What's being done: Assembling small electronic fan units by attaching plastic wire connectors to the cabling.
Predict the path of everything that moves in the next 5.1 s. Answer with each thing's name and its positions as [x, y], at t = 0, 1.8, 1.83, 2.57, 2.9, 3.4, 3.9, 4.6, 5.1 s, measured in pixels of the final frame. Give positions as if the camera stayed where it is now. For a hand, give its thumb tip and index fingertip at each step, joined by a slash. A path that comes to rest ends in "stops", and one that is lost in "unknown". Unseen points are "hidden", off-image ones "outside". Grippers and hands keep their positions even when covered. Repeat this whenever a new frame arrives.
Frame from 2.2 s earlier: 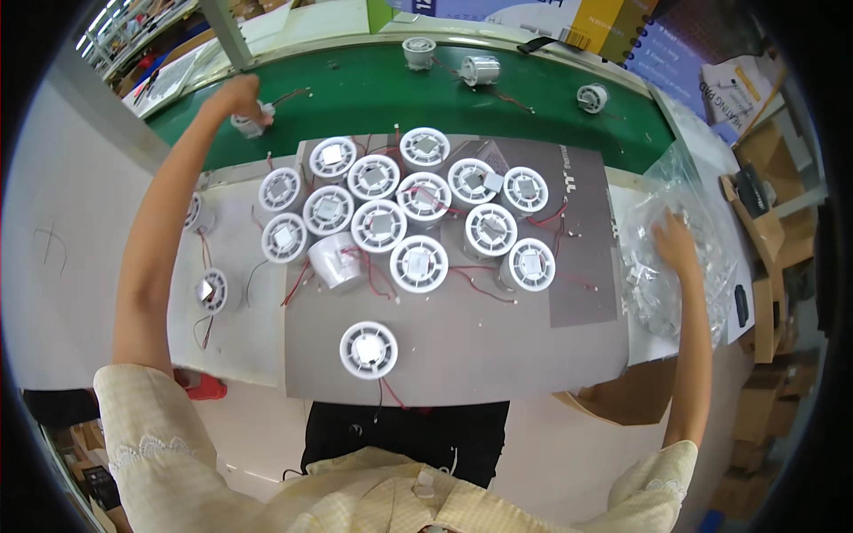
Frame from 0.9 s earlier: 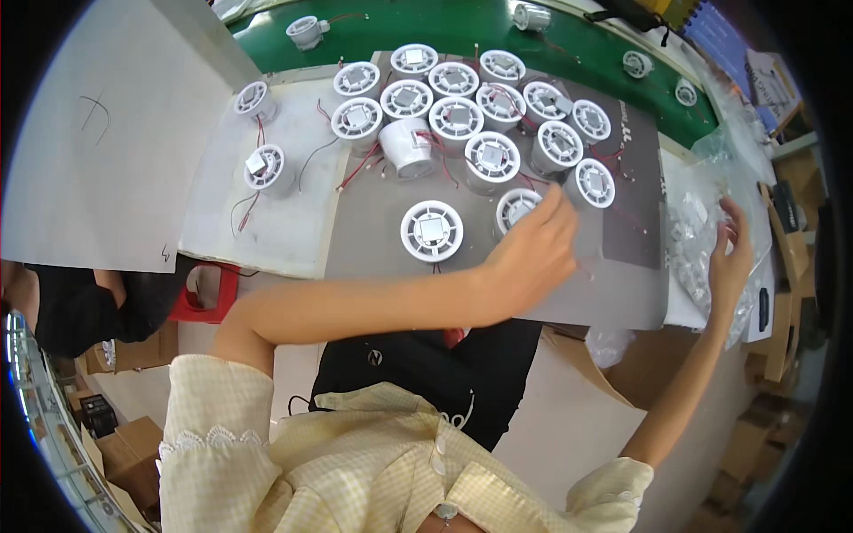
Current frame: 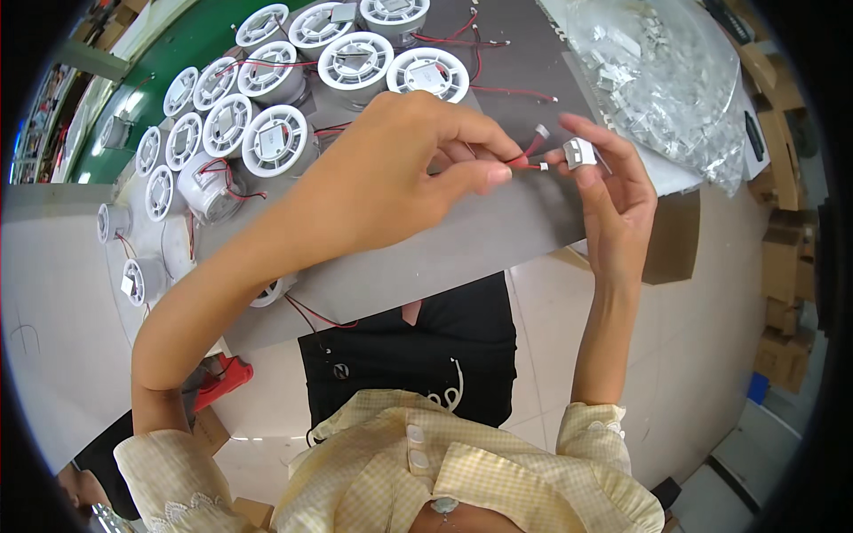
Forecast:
white round fan unit with wires: hidden [397, 194] [397, 194] [397, 194] [406, 218] [422, 236] [435, 239] [408, 222] [109, 83]
small white plastic connector: [580, 153] [572, 184] [570, 188] [519, 236] [472, 238] [473, 246] [485, 253] [467, 226] [167, 5]
left hand: [489, 173]/[507, 154] [534, 207]/[528, 208] [532, 206]/[527, 208] [467, 250]/[491, 209] [403, 260]/[435, 180] [429, 278]/[430, 187] [441, 275]/[444, 186] [417, 256]/[390, 162] [130, 95]/[121, 64]
right hand: [578, 161]/[574, 114] [571, 207]/[571, 151] [570, 208]/[571, 152] [550, 245]/[540, 203] [492, 251]/[480, 219] [479, 264]/[480, 224] [485, 266]/[485, 227] [474, 227]/[463, 197] unknown

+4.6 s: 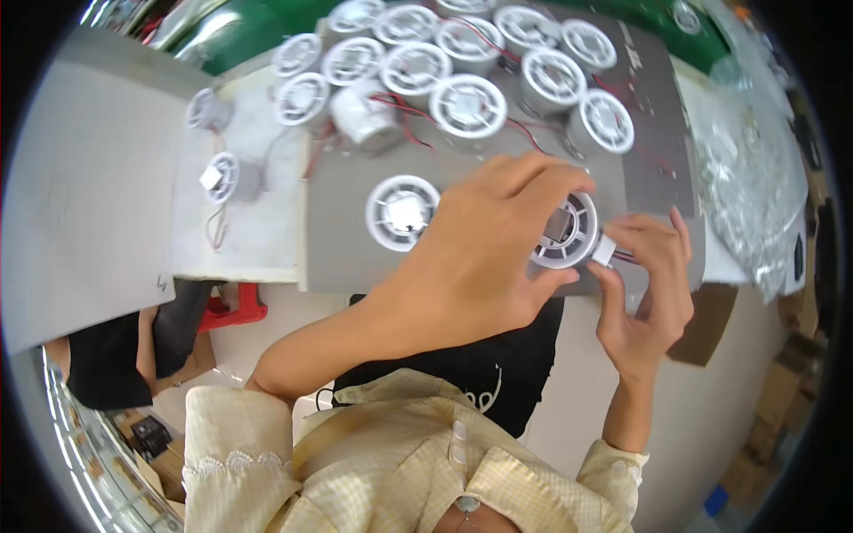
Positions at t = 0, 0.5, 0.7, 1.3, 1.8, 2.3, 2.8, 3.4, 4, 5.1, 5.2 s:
white round fan unit with wires: [560, 229] outside outside [216, 40] [216, 40] [216, 40] [216, 40] [216, 40] [216, 40] hidden hidden
small white plastic connector: [604, 251] outside hidden hidden hidden hidden hidden hidden hidden hidden hidden
white round fan unit with wires: hidden hidden outside outside outside [587, 214] [558, 213] [571, 222] [576, 211] [581, 214] [585, 217]
small white plastic connector: hidden hidden hidden hidden hidden [681, 283] [610, 243] [626, 241] [637, 234] hidden hidden
left hand: [558, 260]/[579, 178] outside outside outside outside [578, 248]/[604, 179] [564, 200]/[566, 166] [546, 253]/[585, 203] [553, 250]/[594, 176] [556, 247]/[586, 183] [554, 246]/[591, 183]

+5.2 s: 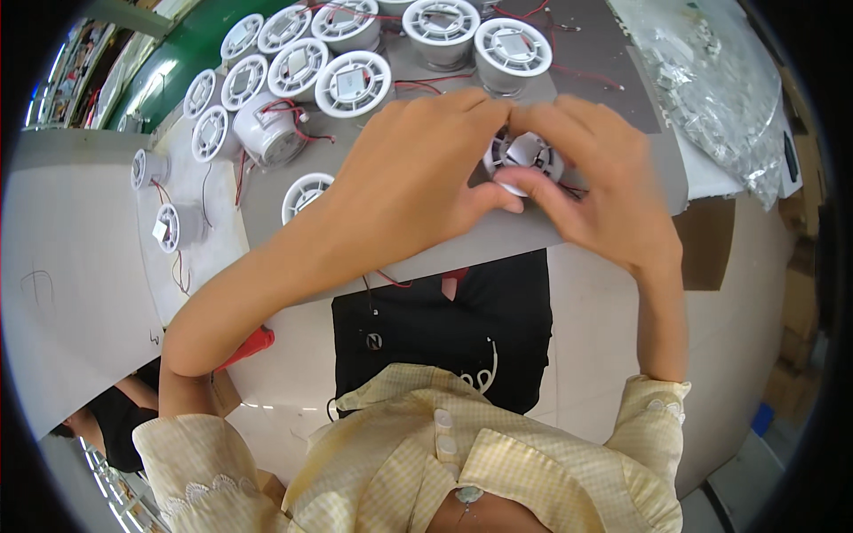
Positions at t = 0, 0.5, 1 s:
white round fan unit with wires: [524, 160] [526, 156] [454, 155]
small white plastic connector: hidden [581, 166] [623, 195]
left hand: [497, 202]/[516, 120] [503, 200]/[511, 116] [450, 204]/[466, 112]
right hand: [520, 162]/[517, 132] [523, 162]/[521, 135] [589, 190]/[592, 124]

